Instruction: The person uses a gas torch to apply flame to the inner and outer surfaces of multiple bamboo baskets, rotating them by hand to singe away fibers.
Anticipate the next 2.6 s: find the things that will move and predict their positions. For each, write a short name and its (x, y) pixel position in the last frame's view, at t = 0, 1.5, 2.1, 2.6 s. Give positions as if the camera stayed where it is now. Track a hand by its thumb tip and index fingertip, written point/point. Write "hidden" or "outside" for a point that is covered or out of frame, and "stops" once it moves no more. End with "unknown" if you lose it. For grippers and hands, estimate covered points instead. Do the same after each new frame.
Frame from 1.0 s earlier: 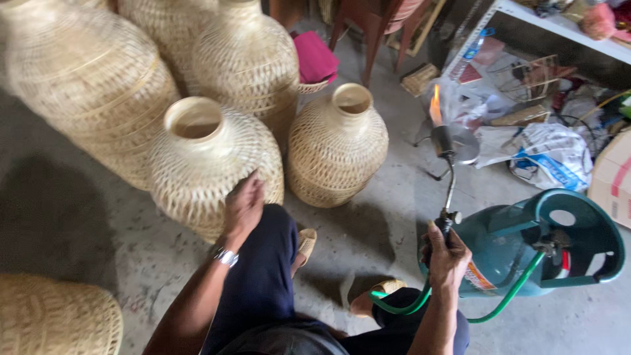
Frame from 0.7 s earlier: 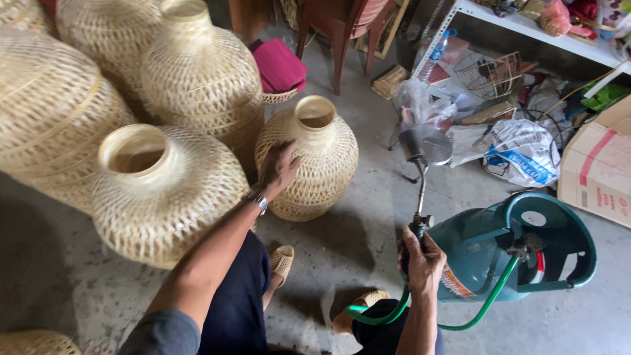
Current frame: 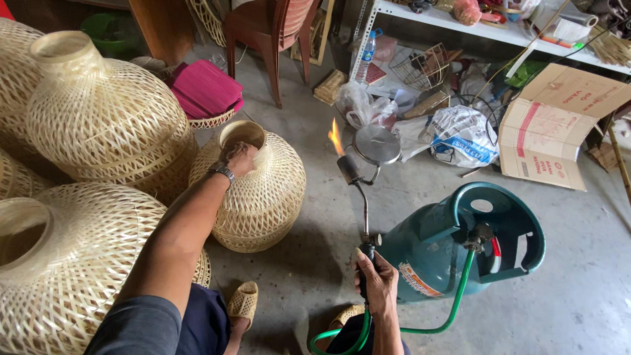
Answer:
gas torch with green hose: (366, 227) (321, 179) (302, 194) (322, 164)
left hand: (255, 167)/(253, 154) (252, 260)/(253, 246) stops
right hand: (361, 253)/(355, 263) (332, 204)/(342, 206) (318, 216)/(331, 214) (334, 188)/(348, 188)

